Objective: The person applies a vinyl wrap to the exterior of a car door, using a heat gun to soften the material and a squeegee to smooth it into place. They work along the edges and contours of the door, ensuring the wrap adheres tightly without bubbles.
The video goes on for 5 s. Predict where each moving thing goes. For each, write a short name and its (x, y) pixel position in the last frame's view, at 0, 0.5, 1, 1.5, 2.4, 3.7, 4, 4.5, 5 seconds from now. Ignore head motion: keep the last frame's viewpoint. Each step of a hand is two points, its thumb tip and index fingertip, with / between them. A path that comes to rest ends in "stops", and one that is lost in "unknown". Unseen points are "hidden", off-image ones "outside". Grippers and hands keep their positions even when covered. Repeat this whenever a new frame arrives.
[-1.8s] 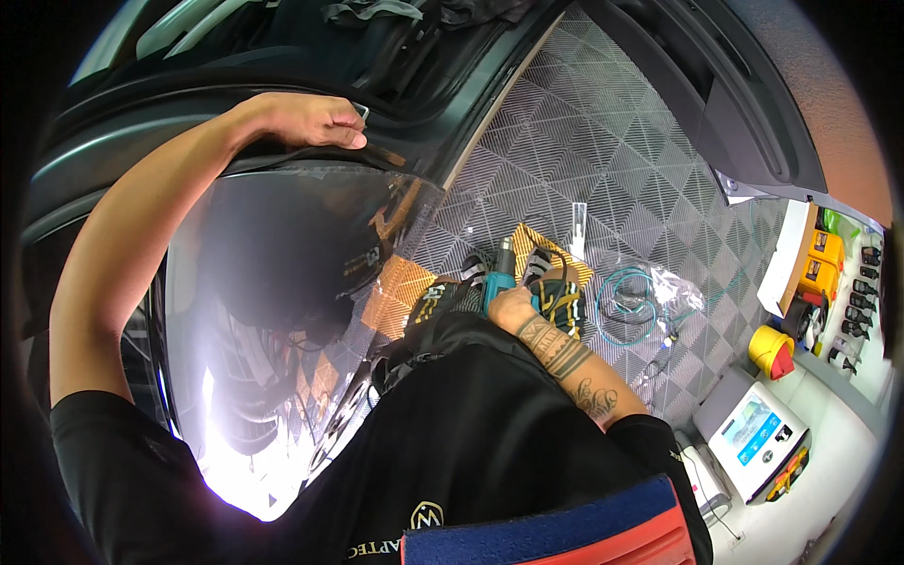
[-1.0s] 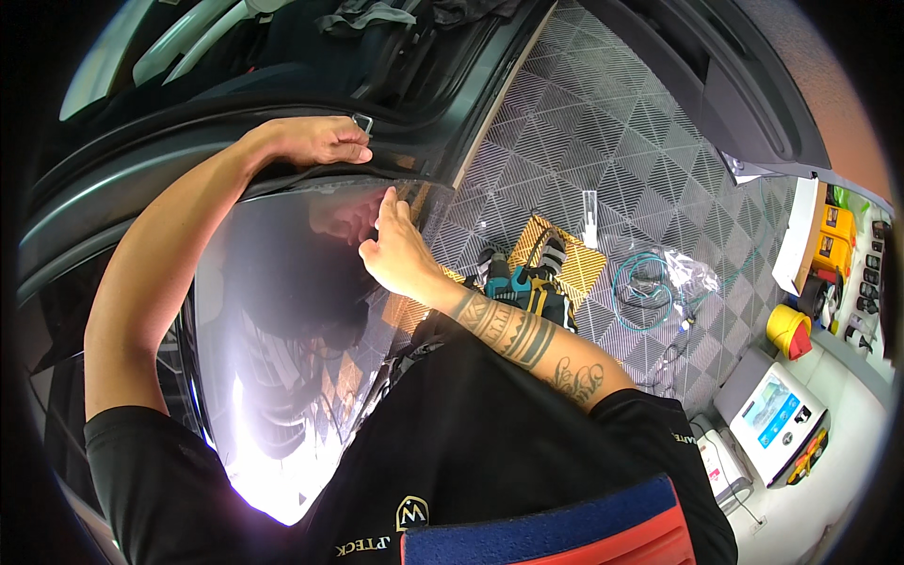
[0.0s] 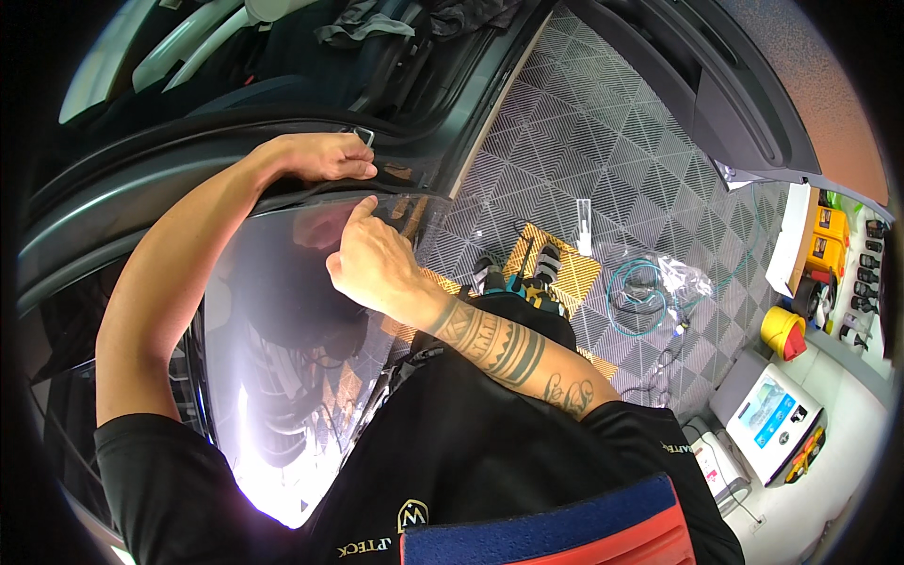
red squeegee with blue felt edge: (551, 534) (551, 534) (520, 470) (440, 258) (383, 268) (370, 263) (353, 246) (330, 198) (346, 189)
black rubber door seal: (336, 185) (340, 181) (331, 201) (338, 198) (337, 198) (336, 197) (322, 200) (279, 204) (291, 207)
left hand: (373, 177)/(358, 176) (378, 172)/(352, 172) (370, 179)/(342, 181) (373, 182)/(338, 187) (375, 180)/(337, 188) (375, 179)/(348, 185) (368, 183)/(348, 188) (364, 183)/(362, 178) (351, 186)/(348, 174)
right hand: (344, 255)/(381, 205) (298, 286)/(314, 216) (623, 411)/(621, 413) (444, 262)/(442, 235) (394, 259)/(393, 224) (371, 256)/(358, 225) (362, 235)/(344, 215) (356, 193)/(345, 189) (379, 179)/(383, 172)

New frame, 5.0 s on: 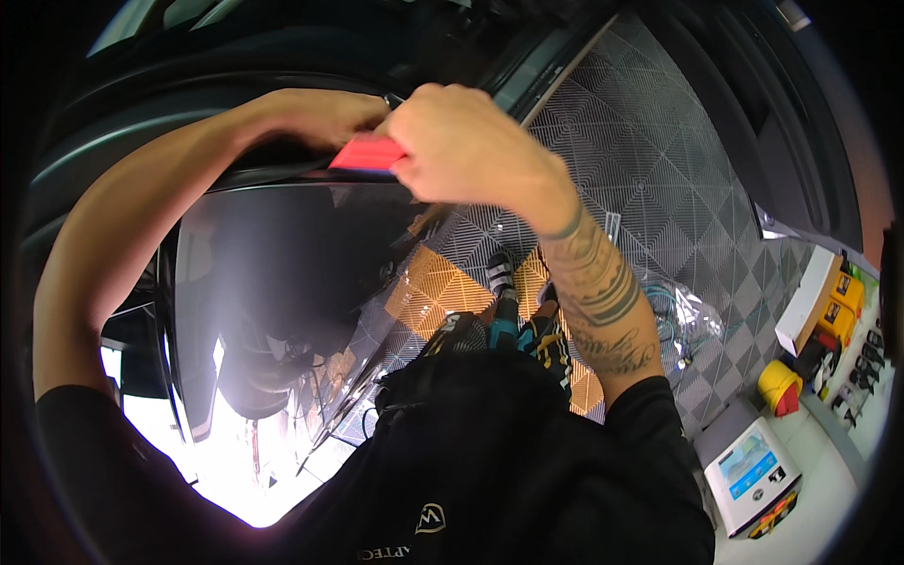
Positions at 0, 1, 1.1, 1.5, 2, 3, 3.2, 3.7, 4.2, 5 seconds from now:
teal Makita heat gun: (504, 328) (504, 328) (504, 328) (504, 328) (504, 328) (504, 328) (504, 328) (526, 341) (669, 301) (636, 222)
red squeegee with blue felt edge: (370, 155) (451, 179) (444, 172) (449, 149) (436, 161) (518, 517) (567, 518) stops
black rubber door seal: (304, 165) (352, 151) (354, 151) (423, 172) (407, 172) (410, 175) (407, 175) (407, 165) (414, 171) (428, 176)
left hand: (377, 153)/(377, 139) (398, 142)/(362, 134) (400, 142)/(362, 137) (453, 166)/(422, 152) (433, 168)/(425, 158) (443, 179)/(407, 167) (438, 178)/(404, 164) (441, 164)/(407, 153) (448, 172)/(413, 161) (452, 176)/(419, 166)
right hand: (410, 151)/(417, 144) (454, 182)/(453, 177) (451, 177)/(451, 175) (456, 168)/(449, 157) (444, 166)/(443, 157) (668, 472)/(682, 478) (580, 368)/(577, 358) (542, 365)/(546, 362) (671, 335)/(656, 336) (677, 262)/(620, 265)

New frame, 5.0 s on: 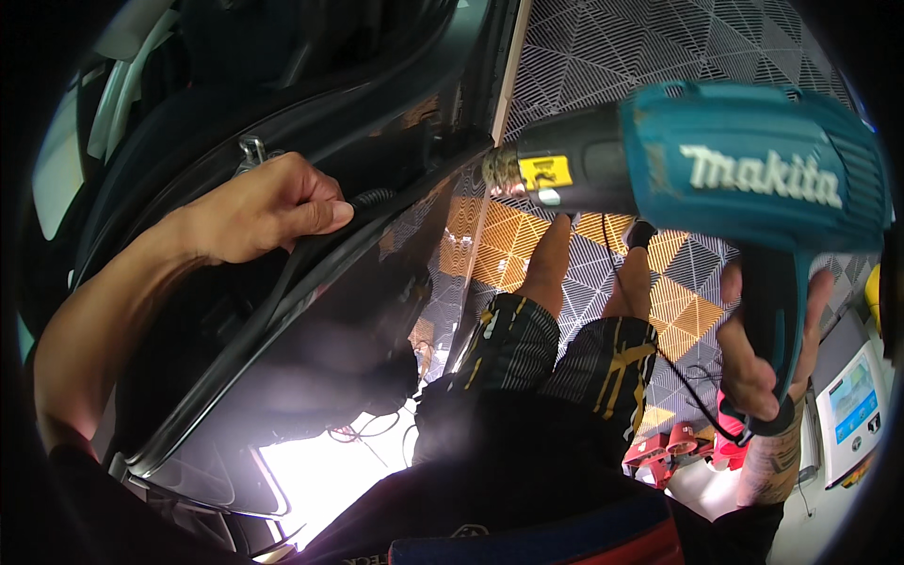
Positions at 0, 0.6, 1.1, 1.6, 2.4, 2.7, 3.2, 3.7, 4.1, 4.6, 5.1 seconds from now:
teal Makita heat gun: (742, 169) (672, 151) (714, 136) (621, 126) (616, 117) stops
red squeegee with blue felt edge: (544, 540) (544, 540) (544, 540) (544, 540) (530, 465) (465, 407) (387, 377) (434, 298) (480, 274) (442, 286) (432, 252)
black rubber door seal: (311, 244) (301, 247) (310, 242) (284, 279) (334, 258) (339, 240) stops
left hand: (352, 214)/(293, 236) (345, 221)/(293, 226) (352, 220)/(290, 228) (323, 244)/(268, 271) (368, 230)/(313, 248) (381, 213)/(326, 233) (376, 214)/(319, 232) (372, 216)/(312, 227) stops
right hand: (819, 256)/(721, 282) (824, 207)/(723, 311) (785, 193)/(705, 224) (631, 152)/(635, 141) (587, 461)/(585, 401) (462, 417)/(482, 388) (415, 368)/(437, 359) (455, 306)/(472, 289) (495, 276)/(497, 262) (454, 274)/(435, 251) (453, 237)/(430, 220)

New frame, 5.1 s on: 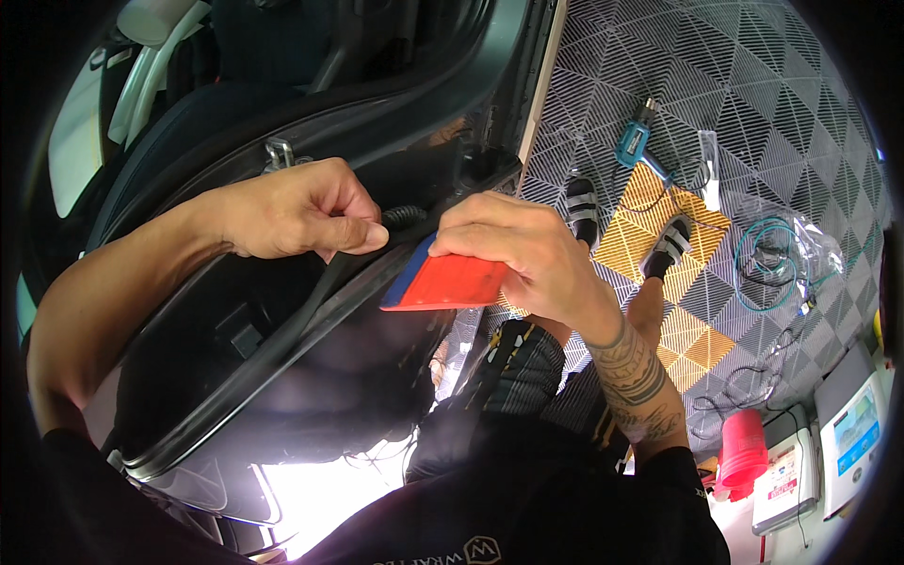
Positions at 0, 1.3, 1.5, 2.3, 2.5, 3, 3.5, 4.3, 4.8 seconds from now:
teal Makita heat gun: (636, 143) (636, 143) (636, 143) (636, 143) (636, 143) (636, 143) (636, 143) (707, 96) (764, 159)
red squeegee with blue felt edge: (445, 278) (575, 164) (469, 202) (584, 212) (619, 217) (686, 230) (726, 287) stops
black rubber door seal: (343, 264) (339, 268) (339, 264) (378, 244) (450, 201) hidden hidden (433, 177) (397, 179)
left hand: (389, 238)/(320, 245) (387, 239)/(323, 247) (381, 238)/(318, 242) (416, 247)/(370, 248) (451, 209)/(427, 208) (451, 167)/(433, 170) (439, 208)/(424, 211) (432, 179)/(411, 182) (407, 183)/(392, 159)
right hand: (470, 267)/(447, 249) (577, 194)/(565, 116) (470, 208)/(459, 201) (459, 181)/(463, 183) (452, 181)/(458, 185) (754, 204)/(717, 181) (699, 148)/(685, 132) (733, 126)/(691, 114) (798, 191)/(734, 170)

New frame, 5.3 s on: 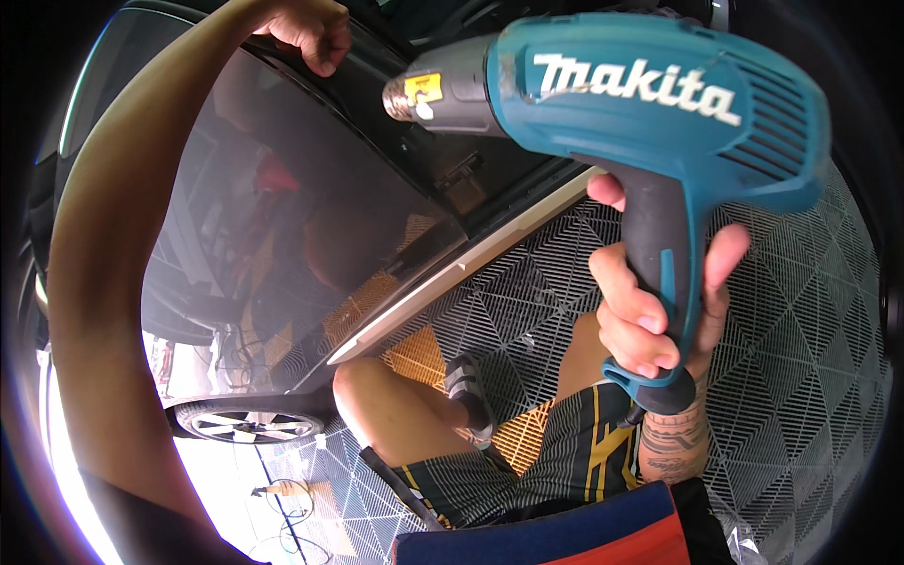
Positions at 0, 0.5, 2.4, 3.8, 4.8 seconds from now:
teal Makita heat gun: (650, 120) (621, 128) (672, 313) (688, 339) (688, 339)
red squeegee with blue felt edge: (548, 534) (548, 534) (548, 534) (371, 205) (436, 112)
black rubber door seal: (328, 85) (317, 85) hidden (349, 68) (358, 66)
right hand: (741, 214)/(578, 181) (718, 227)/(532, 197) (681, 332)/(693, 304) (360, 211)/(337, 168) (403, 128)/(404, 103)

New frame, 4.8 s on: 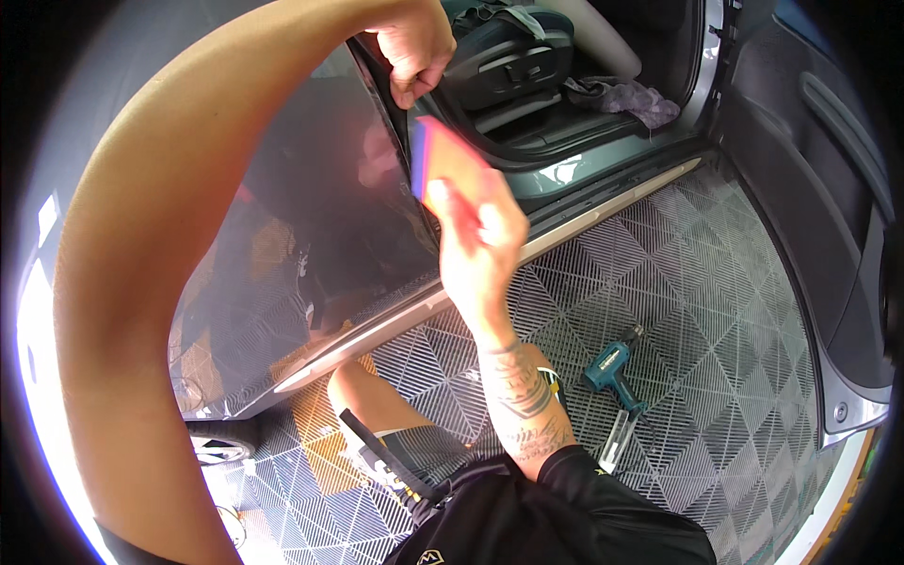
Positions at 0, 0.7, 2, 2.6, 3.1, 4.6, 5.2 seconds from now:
red squeegee with blue felt edge: (452, 169) (417, 152) (389, 103) (394, 165) (389, 190) (440, 182) (457, 192)
black rubber door seal: (400, 110) (406, 107) hidden (381, 114) (375, 118) hidden hidden
left hand: (402, 110)/(384, 101) (400, 110)/(383, 100) (389, 94)/(385, 101) (378, 100)/(370, 89) (369, 94)/(365, 90) (416, 165)/(409, 153) (430, 220)/(416, 194)
right hand: (444, 187)/(450, 166) (418, 184)/(422, 154) (416, 111)/(423, 107) (408, 170)/(402, 157) (407, 194)/(414, 189) (412, 177)/(422, 168) (417, 200)/(425, 192)

